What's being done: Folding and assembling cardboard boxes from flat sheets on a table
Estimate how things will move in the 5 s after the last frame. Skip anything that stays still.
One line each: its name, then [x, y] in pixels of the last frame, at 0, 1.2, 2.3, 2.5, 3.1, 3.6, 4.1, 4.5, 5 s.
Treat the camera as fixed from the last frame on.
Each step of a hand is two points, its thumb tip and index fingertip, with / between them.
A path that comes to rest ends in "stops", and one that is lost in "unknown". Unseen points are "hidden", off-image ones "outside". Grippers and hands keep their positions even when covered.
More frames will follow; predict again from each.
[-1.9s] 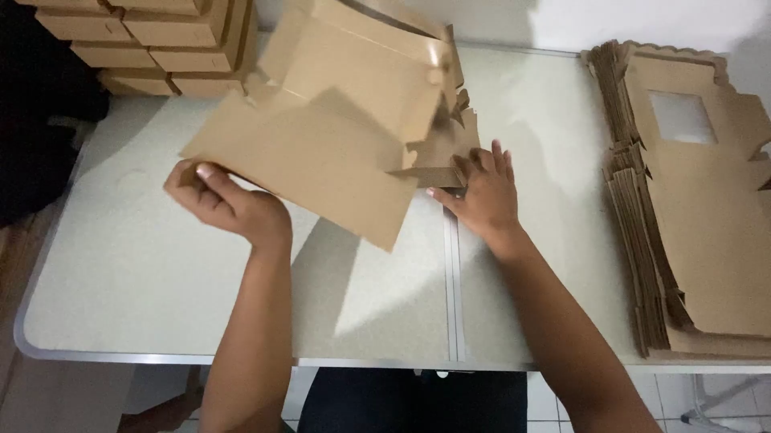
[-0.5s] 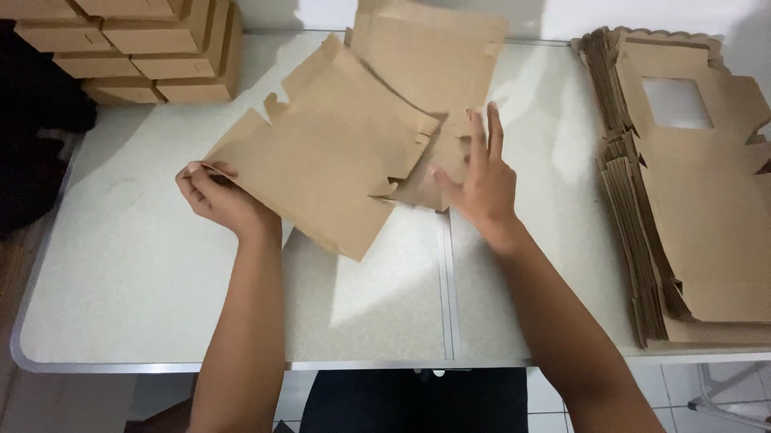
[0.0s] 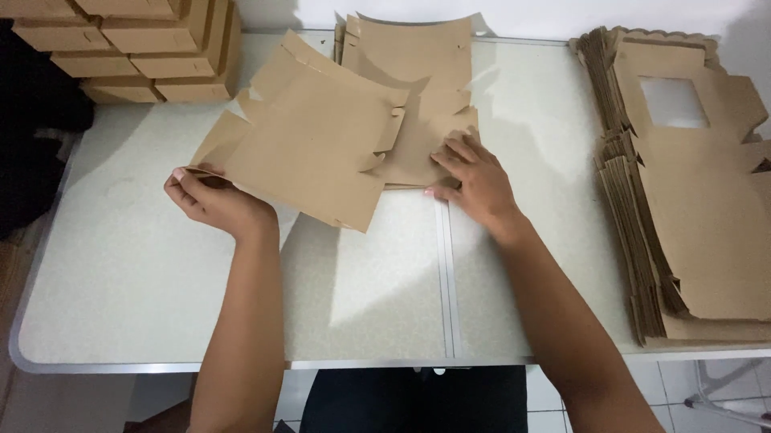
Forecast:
brown die-cut cardboard box sheet: [311, 132] [311, 124] [321, 121] [345, 122] [387, 126] [389, 124] [397, 126] [399, 128] [402, 148]
left hand: [180, 169]/[196, 175] [182, 169]/[190, 165] [181, 167]/[195, 165] [208, 164]/[226, 164] [306, 164]/[260, 138] [297, 153]/[244, 120] [321, 155]/[301, 128] [328, 156]/[318, 138] [342, 178]/[336, 156]
right hand: [430, 189]/[431, 156] [467, 158]/[459, 136] [428, 182]/[429, 166] [430, 181]/[433, 162] [433, 187]/[427, 185] [443, 173]/[450, 175] [467, 171]/[464, 168] [461, 181]/[470, 173] [448, 208]/[458, 207]

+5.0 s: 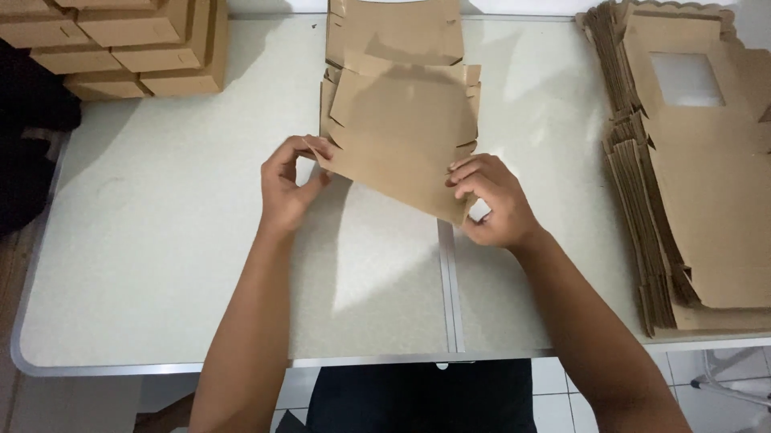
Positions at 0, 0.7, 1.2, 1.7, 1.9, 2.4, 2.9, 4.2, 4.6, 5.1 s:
left hand: [336, 172]/[328, 149] [349, 207]/[347, 210] [371, 207]/[354, 205] [399, 218]/[375, 193] [393, 218]/[377, 193] [356, 224]/[345, 198] [388, 223]/[366, 209] [350, 218]/[352, 210] [384, 219]/[385, 190] [398, 219]/[393, 223]
right hand: [447, 201]/[457, 200] [454, 206]/[476, 220] [443, 210]/[449, 190] [407, 221]/[418, 191] [421, 220]/[430, 184] [464, 214]/[479, 172] [421, 218]/[438, 186] [452, 226]/[457, 177] [438, 223]/[455, 214] [454, 213]/[467, 169]

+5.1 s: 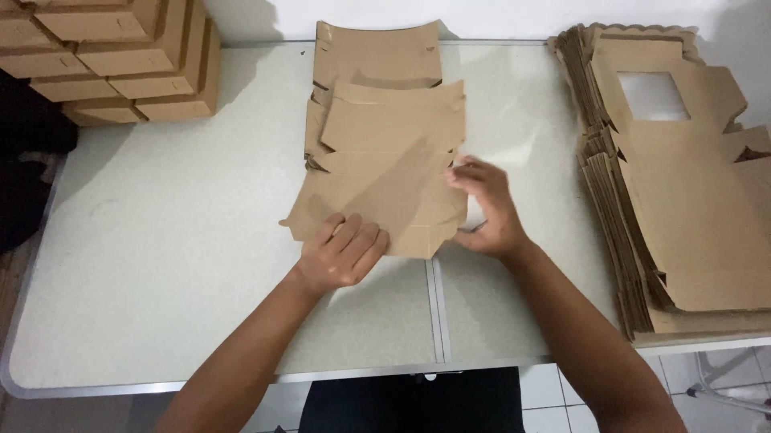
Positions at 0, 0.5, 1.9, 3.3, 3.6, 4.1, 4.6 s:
brown die-cut cardboard box sheet: [385, 168] [404, 190] [430, 152] [434, 161] [435, 158] [440, 154] [441, 171]
left hand: [384, 233]/[379, 237] [380, 249]/[375, 254] [362, 210]/[371, 202] [359, 202]/[360, 201] [374, 217]/[372, 226] [381, 210]/[383, 194] [385, 230]/[377, 207]
right hand: [437, 226]/[447, 184] [463, 206]/[465, 206] [441, 206]/[434, 203] [441, 217]/[435, 192] [442, 213]/[424, 190] [438, 213]/[424, 180] [410, 232]/[426, 206]

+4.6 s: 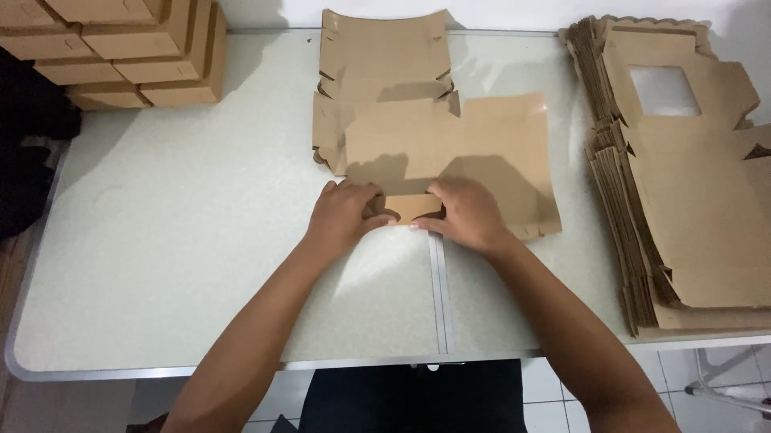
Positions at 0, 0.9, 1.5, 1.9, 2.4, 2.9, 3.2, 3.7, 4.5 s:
brown die-cut cardboard box sheet: [448, 162] [438, 153] [440, 151] [439, 153] [440, 157] [448, 172] [455, 161] [372, 157] [387, 144]
left hand: [391, 221]/[382, 198] [391, 220]/[381, 196] [373, 218]/[378, 191] [358, 222]/[360, 183] [362, 230]/[368, 193] [301, 170]/[338, 164] [325, 160]/[343, 161] [340, 179]/[346, 170] [390, 209]/[394, 190]
right hand: [415, 223]/[432, 197] [424, 214]/[431, 180] [443, 212]/[447, 179] [449, 217]/[450, 181] [426, 224]/[414, 200] [466, 215]/[464, 222] [456, 256]/[455, 255] [456, 210]/[461, 211] [415, 228]/[409, 212]

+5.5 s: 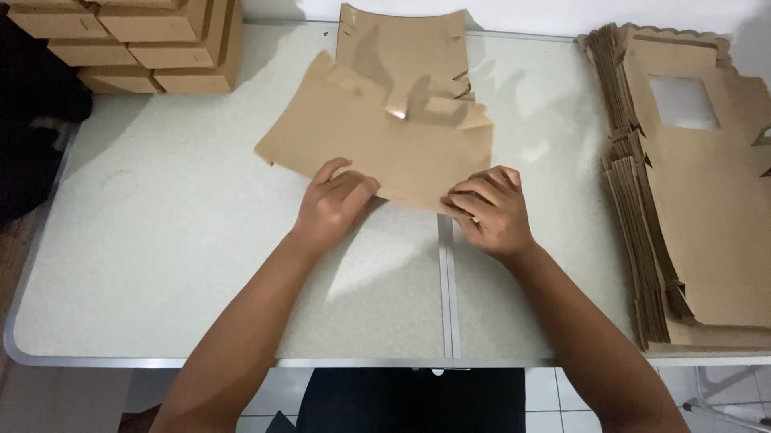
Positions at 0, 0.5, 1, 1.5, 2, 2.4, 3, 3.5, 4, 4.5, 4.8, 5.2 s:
brown die-cut cardboard box sheet: [379, 144] [366, 168] [363, 180] [363, 184] [358, 180] [352, 170] [353, 167] [351, 164] [370, 140] [374, 151] [377, 151] [392, 156]
left hand: [375, 191]/[376, 190] [380, 224]/[385, 207] [399, 234]/[384, 210] [403, 236]/[388, 214] [379, 235]/[391, 209] [375, 212]/[379, 185] [365, 216]/[360, 179] [366, 223]/[366, 208] [365, 195]/[369, 192] [402, 220]/[401, 219] [399, 216]/[400, 216] [386, 198]/[392, 203]
right hand: [446, 203]/[447, 204] [435, 227]/[453, 227] [416, 238]/[438, 202] [432, 234]/[439, 201] [449, 234]/[448, 209] [453, 200]/[454, 165] [457, 195]/[471, 148] [476, 198]/[473, 154] [446, 212]/[453, 209] [433, 242]/[439, 235] [460, 191]/[470, 194] [486, 169]/[492, 164]

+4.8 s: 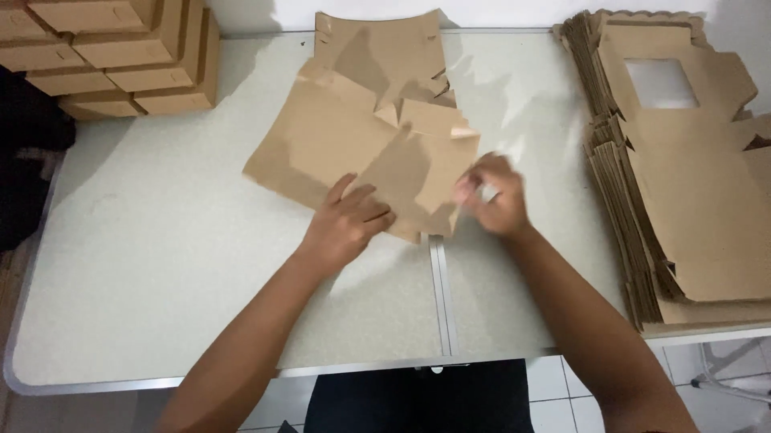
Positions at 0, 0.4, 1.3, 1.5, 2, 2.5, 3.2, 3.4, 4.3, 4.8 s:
brown die-cut cardboard box sheet: [361, 156] [377, 161] [384, 150] [384, 151] [377, 144] [381, 147] [380, 146] [381, 146] [375, 139] [424, 153]
left hand: [388, 220]/[390, 219] [373, 202]/[379, 207] [349, 188]/[350, 153] [332, 189]/[349, 165] [305, 180]/[310, 150] [349, 200]/[324, 150] [317, 164]/[314, 155] [319, 171]/[313, 156] [402, 242]/[403, 228] [401, 229]/[399, 225]
right hand: [446, 190]/[456, 192] [473, 165]/[478, 160] [470, 183]/[464, 176] [474, 185]/[466, 180] [439, 209]/[448, 194] [449, 219]/[429, 203] [436, 221]/[413, 219] [418, 224]/[401, 207] [444, 189]/[432, 177] [434, 201]/[432, 191]

